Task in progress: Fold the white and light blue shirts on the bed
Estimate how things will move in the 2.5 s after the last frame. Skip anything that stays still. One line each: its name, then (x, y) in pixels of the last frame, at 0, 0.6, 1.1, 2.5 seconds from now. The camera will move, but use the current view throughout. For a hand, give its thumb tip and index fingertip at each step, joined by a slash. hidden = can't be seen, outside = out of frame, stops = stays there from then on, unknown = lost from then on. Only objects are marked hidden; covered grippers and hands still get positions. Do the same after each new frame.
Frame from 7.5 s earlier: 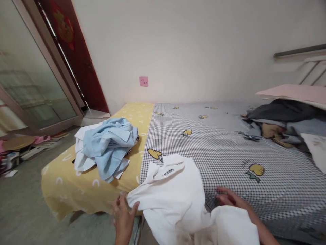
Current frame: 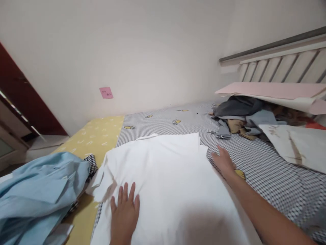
left hand: (134, 196)/(133, 184) (136, 207)/(133, 192) outside outside
right hand: (210, 154)/(211, 147) (178, 200)/(174, 186) (179, 201)/(176, 187) (179, 202)/(176, 187)

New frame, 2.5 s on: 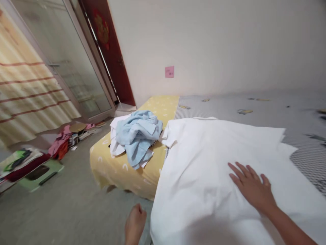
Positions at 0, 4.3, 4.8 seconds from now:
white shirt: (224, 184) hidden (229, 165)

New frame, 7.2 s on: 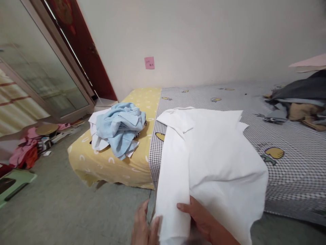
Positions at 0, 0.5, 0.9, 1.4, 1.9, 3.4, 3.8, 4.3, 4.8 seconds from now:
white shirt: (209, 167) (207, 154) (206, 145) (206, 136) (208, 132) hidden (202, 125) (201, 124) (200, 127)

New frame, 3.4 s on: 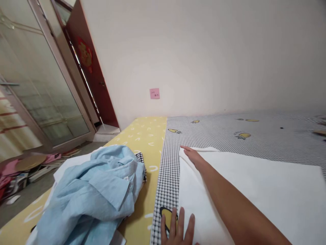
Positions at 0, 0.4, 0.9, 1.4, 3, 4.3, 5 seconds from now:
white shirt: hidden (252, 195) (252, 195) (250, 200) outside (242, 225) outside
left hand: (194, 235)/(192, 216) (192, 233)/(192, 215) (192, 234)/(192, 215) (184, 235)/(192, 215) unknown

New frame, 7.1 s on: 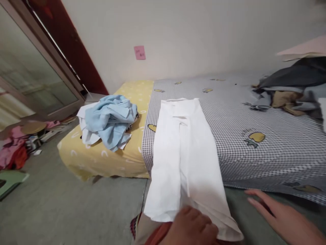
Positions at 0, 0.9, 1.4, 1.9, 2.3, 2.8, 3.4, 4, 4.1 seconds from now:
white shirt: (186, 157) (183, 156) (184, 158) (186, 160) (186, 160) (184, 143) (182, 136) (179, 133) (179, 133)
left hand: (211, 234)/(211, 230) (171, 225)/(154, 189) (154, 216)/(153, 211) (131, 218)/(137, 205) (147, 181)/(164, 182) (166, 167)/(170, 170) (161, 131)/(158, 130) (155, 126)/(156, 119) (160, 129)/(164, 124)
right hand: (240, 196)/(235, 191) (170, 177)/(177, 184) (178, 185)/(186, 190) (203, 182)/(200, 183) (232, 189)/(218, 176) (208, 172)/(205, 176) (205, 131)/(203, 130) (188, 128)/(184, 121) (181, 135)/(177, 129)

